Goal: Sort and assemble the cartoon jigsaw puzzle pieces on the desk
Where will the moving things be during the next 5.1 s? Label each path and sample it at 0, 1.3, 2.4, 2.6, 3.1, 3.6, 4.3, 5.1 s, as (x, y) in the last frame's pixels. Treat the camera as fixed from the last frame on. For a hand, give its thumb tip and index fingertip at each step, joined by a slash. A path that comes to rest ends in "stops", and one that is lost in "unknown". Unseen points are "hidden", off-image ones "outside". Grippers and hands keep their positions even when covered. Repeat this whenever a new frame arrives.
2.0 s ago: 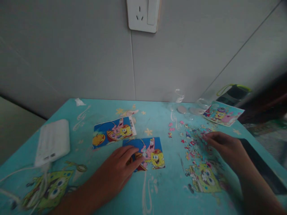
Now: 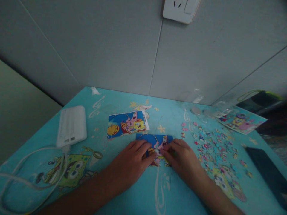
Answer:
left hand: (150, 163)/(157, 156) (151, 163)/(157, 155) (150, 163)/(157, 155) (151, 163)/(157, 155) (151, 163)/(156, 155) (151, 164)/(157, 155) (151, 163)/(156, 156) (145, 160)/(158, 157)
right hand: (164, 151)/(165, 154) (164, 152)/(162, 154) (165, 152)/(161, 150) (164, 152)/(160, 152) (162, 152)/(160, 153) (163, 152)/(160, 151) (165, 155)/(159, 151) (175, 149)/(170, 145)

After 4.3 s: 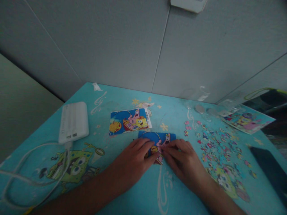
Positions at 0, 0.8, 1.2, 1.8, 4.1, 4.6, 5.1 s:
left hand: (154, 161)/(159, 154) (148, 158)/(161, 155) (152, 164)/(162, 154) (150, 160)/(159, 153) unknown
right hand: (168, 153)/(162, 150) (178, 148)/(173, 144) (177, 155)/(173, 150) (179, 166)/(173, 149) (178, 159)/(174, 145) (222, 140)/(211, 129) (216, 130)/(211, 130)

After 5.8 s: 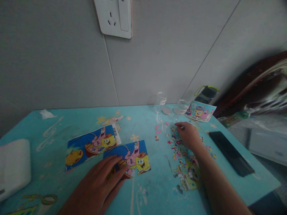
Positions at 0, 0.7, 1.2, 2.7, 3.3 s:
small multicolored jigsaw piece: (175, 125) (172, 129) (169, 131) (134, 172) (135, 172)
right hand: (178, 128)/(175, 125) (174, 130)/(176, 130) (169, 131)/(171, 131) (139, 173)/(138, 174) (136, 177)/(135, 169)

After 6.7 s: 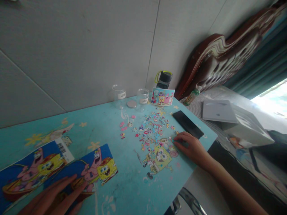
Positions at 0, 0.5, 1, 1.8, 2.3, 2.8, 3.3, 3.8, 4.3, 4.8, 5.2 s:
right hand: (176, 143)/(174, 140) (180, 138)/(180, 136) (176, 131)/(174, 130) (178, 131)/(175, 132) (177, 132)/(176, 132) (177, 133)/(175, 134) (180, 130)/(179, 131) (183, 130)/(180, 127) (182, 130)/(179, 127) (174, 134)/(170, 128) (172, 135)/(167, 128)

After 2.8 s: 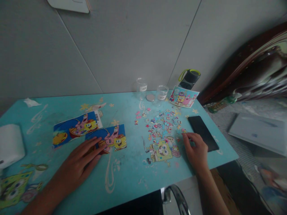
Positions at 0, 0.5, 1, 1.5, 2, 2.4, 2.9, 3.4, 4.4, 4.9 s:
right hand: (185, 137)/(183, 137) (190, 135)/(189, 136) (193, 136)/(191, 132) (192, 136)/(190, 132) (182, 136)/(180, 130) (179, 137)/(176, 129) (176, 123)/(171, 119) (170, 126)/(166, 122) (176, 126)/(171, 122) (177, 127)/(172, 123)

